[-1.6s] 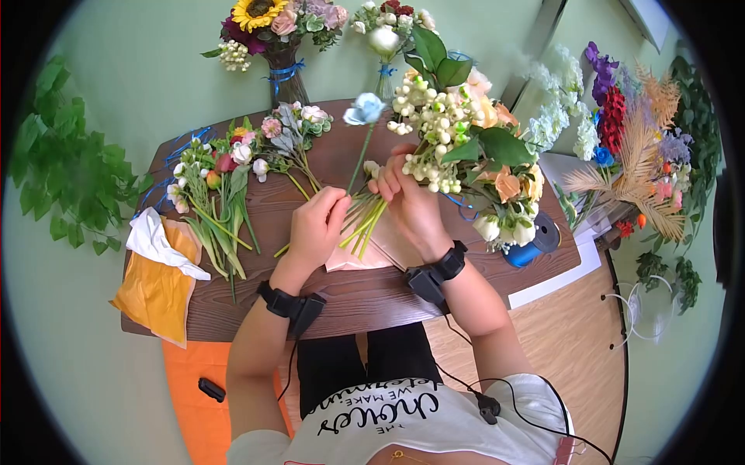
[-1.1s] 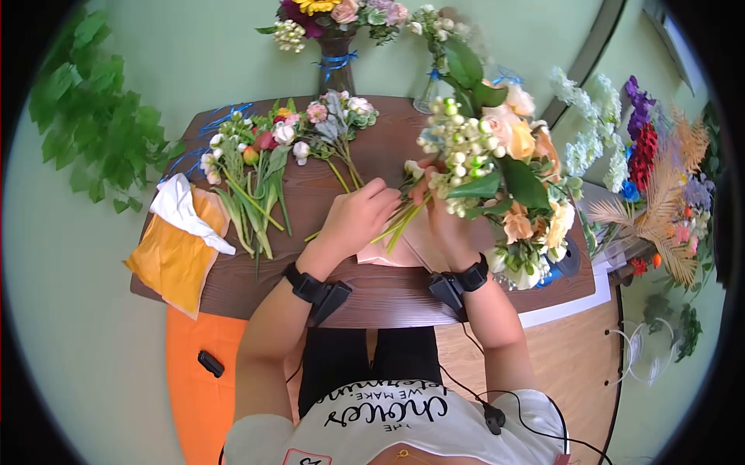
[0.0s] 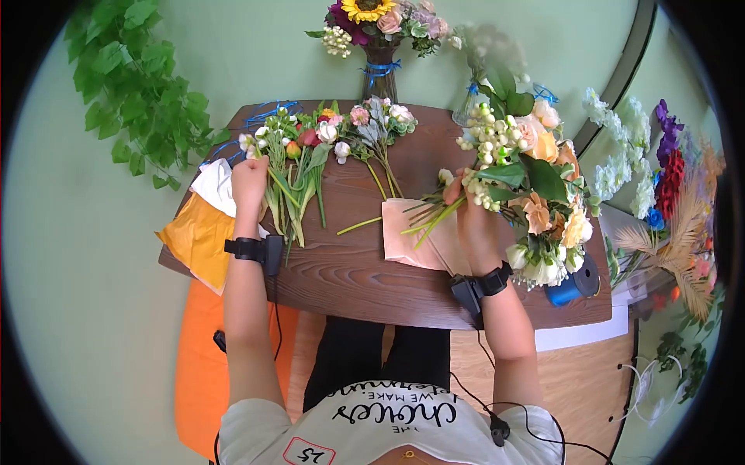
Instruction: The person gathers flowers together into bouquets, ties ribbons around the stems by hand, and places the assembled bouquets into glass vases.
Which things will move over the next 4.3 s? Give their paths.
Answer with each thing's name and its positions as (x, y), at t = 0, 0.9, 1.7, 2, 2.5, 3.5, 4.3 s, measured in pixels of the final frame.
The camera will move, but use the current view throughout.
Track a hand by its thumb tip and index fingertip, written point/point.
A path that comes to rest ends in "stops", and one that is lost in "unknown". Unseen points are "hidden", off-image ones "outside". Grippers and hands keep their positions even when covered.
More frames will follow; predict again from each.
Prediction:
large peach and white bouquet: (518, 180) (526, 183) (516, 168) (514, 168) (510, 187) (495, 198) (516, 177)
light blue flower stem: hidden hidden (471, 142) (474, 158) (464, 185) (439, 219) hidden
pale pink flower sprig: (249, 151) (417, 150) (404, 113) (383, 107) (427, 117) (428, 151) (467, 140)
left hand: (266, 157)/(263, 172) (372, 171)/(372, 161) (378, 177)/(382, 164) (385, 182)/(388, 168) (397, 199)/(401, 183) (415, 219)/(419, 205) (423, 217)/(422, 207)
right hand: (467, 177)/(457, 174) (469, 175)/(458, 173) (471, 176)/(459, 179) (467, 190)/(458, 193) (454, 203)/(454, 213) (456, 203)/(455, 206) (459, 177)/(448, 179)

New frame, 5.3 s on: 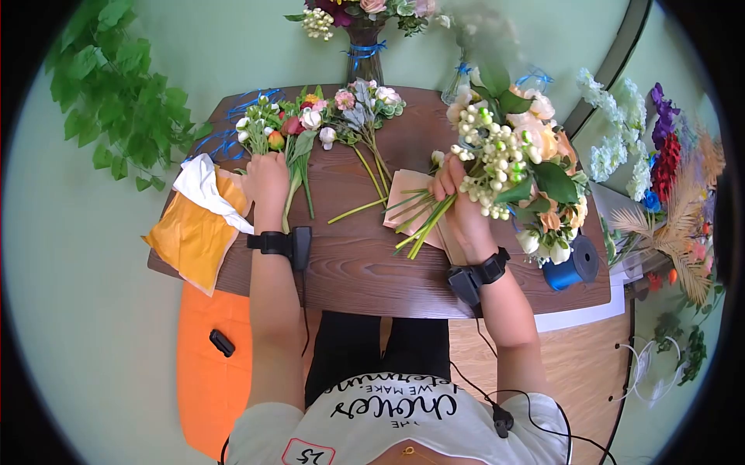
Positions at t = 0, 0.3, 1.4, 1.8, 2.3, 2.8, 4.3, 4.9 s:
dark pink tulip: (291, 128) (291, 111) (236, 80) (247, 77) (274, 98) (287, 121) stops
orange tulip: (276, 141) (276, 141) (276, 141) (276, 141) (276, 141) (276, 141) (333, 176) (332, 191)
left hand: (283, 154)/(276, 162) (283, 146)/(276, 149) (263, 129)/(261, 122) (256, 130)/(252, 125) (259, 133)/(262, 131) (261, 152)/(262, 155) (300, 184)/(296, 184) (282, 196)/(274, 189)

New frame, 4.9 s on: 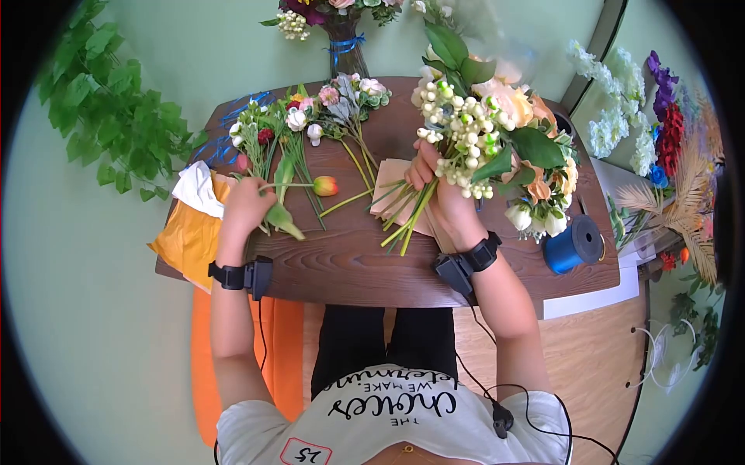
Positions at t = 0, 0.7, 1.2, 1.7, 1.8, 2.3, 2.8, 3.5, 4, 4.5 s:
large peach and white bouquet: (483, 137) (494, 133) (492, 131) (487, 131) (485, 127) (478, 128) (477, 127) (472, 127) (508, 144) (501, 165)
orange tulip: (319, 186) (286, 185) stops
green fern sprig: hidden (291, 137) (291, 137) (291, 137) (291, 137) (291, 137) (284, 124) (282, 104) (396, 28) (416, 109)
left hand: (272, 195)/(265, 188) (249, 168)/(242, 152) (363, 170)/(347, 172) (336, 157)/(326, 169) (340, 148)/(331, 159) (334, 156)/(330, 166) (311, 159)/(301, 162) (274, 147)/(290, 143) (372, 161)/(373, 156) (378, 179)/(382, 167)
right hand: (426, 141)/(418, 148) (443, 133)/(433, 138) (440, 135)/(429, 142) (431, 139)/(421, 146) (430, 140)/(420, 147) (426, 142)/(416, 148) (424, 143)/(415, 149) (421, 147)/(413, 152) (439, 134)/(434, 147) (476, 168)/(467, 172)

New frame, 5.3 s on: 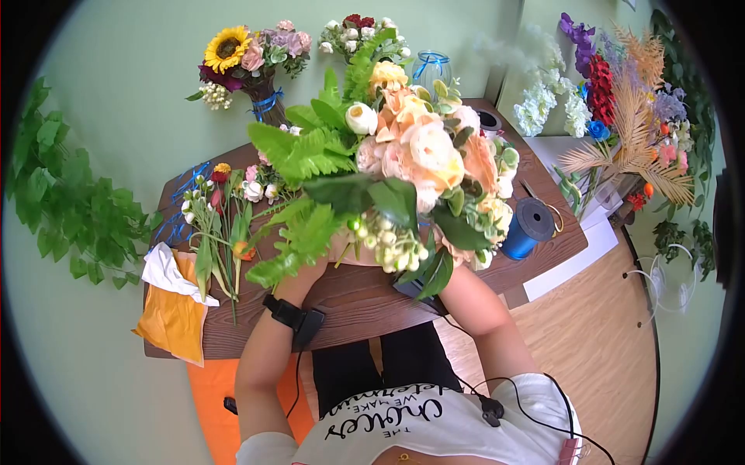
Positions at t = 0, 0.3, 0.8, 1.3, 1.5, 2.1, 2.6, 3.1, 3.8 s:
large peach and white bouquet: (419, 180) (409, 156) (396, 151) (404, 143) (395, 141) (409, 139) (410, 137) (409, 151) (406, 154)
white and blush flower sprig: (286, 194) (286, 194) (286, 194) (286, 194) (286, 194) (289, 194) (263, 157) (286, 205) (217, 162)
green fern sprig: (305, 169) (298, 138) (282, 135) (289, 124) (285, 132) (315, 111) (335, 101) (320, 117) (311, 118)
left hand: (323, 233)/(327, 215) (338, 222)/(346, 205) (345, 227)/(353, 215) (374, 250)/(361, 217) (373, 253)/(363, 231) (295, 242)/(282, 243) (263, 198)/(273, 207) (302, 209)/(304, 201) (294, 226)/(302, 220)
right hand: (403, 194)/(379, 189) (387, 190)/(363, 181) (356, 189)/(347, 183) (354, 182)/(351, 185) (359, 177)/(365, 192) (372, 168)/(374, 181) (369, 167)/(373, 179) (357, 176)/(356, 181) (353, 184)/(353, 181)

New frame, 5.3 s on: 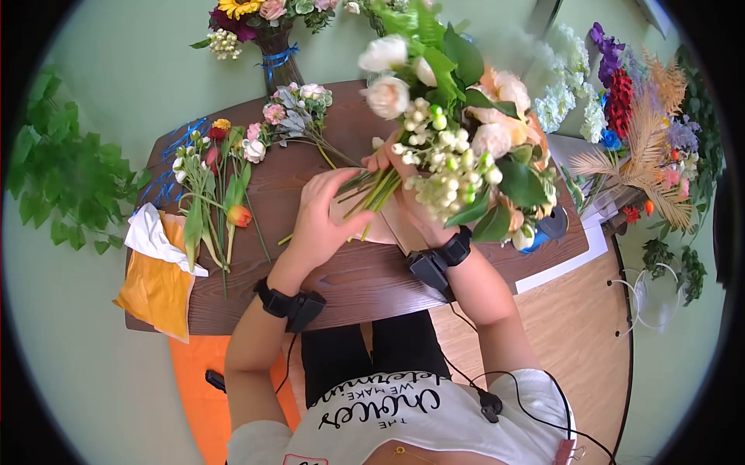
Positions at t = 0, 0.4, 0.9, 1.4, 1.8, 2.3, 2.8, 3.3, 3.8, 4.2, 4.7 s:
large peach and white bouquet: (460, 139) (410, 143) (293, 125) (181, 178) (211, 172) (289, 186) (286, 198) (278, 219) (281, 236) (267, 233) (275, 191)
white and blush flower sprig: (390, 81) (308, 132) (195, 183) (159, 252) (194, 274) hidden hidden hidden hidden hidden hidden
green fern sprig: (419, 41) (325, 72) (180, 124) (128, 235) (161, 283) (213, 280) (197, 301) (187, 319) (198, 324) (187, 315) (177, 258)
left hand: (364, 211)/(354, 177) (385, 258)/(391, 223) (327, 180)/(323, 211) (245, 158)/(260, 183) (297, 166)/(303, 193) (269, 205)/(274, 224) (260, 224)/(266, 240) stops
right hand: (394, 153)/(388, 153) (377, 202)/(358, 196) (358, 169)/(331, 171) (356, 177)/(323, 193) (358, 177)/(330, 187) (382, 204)/(365, 169) (442, 96)/(428, 67) (427, 167)/(414, 99) (407, 188)/(395, 131) (390, 192)/(388, 135) (414, 112)/(419, 67)

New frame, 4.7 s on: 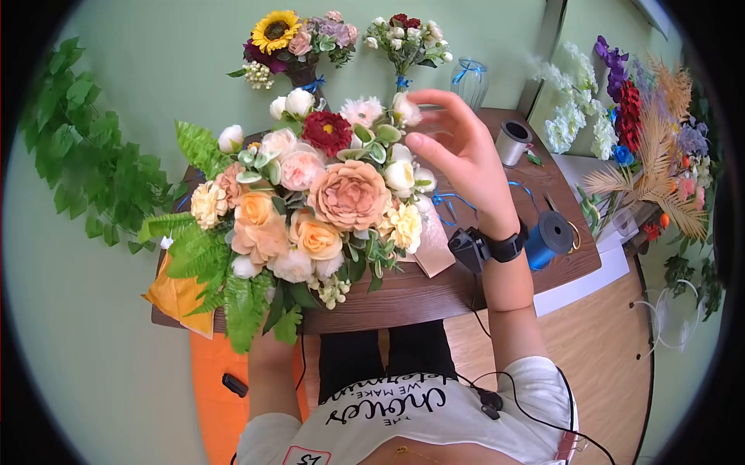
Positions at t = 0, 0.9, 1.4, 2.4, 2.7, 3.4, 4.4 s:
large peach and white bouquet: (303, 209) (304, 220) (301, 218) (291, 189) (284, 177) (292, 144) (303, 144)
green fern sprig: (209, 262) (217, 282) (213, 284) (197, 250) (187, 233) (186, 165) (196, 162)
left hand: (284, 239)/(289, 249) (281, 231)/(288, 239) (288, 229)/(294, 236) (299, 221)/(305, 225) (306, 212)/(312, 216) (317, 189)/(326, 191) (328, 190)/(342, 195)
right hand: (410, 140)/(414, 102) (382, 223)/(378, 205) (373, 221)/(369, 206) (409, 138)/(413, 110) (390, 174)/(394, 121) (424, 112)/(419, 92) (340, 189)/(348, 188)

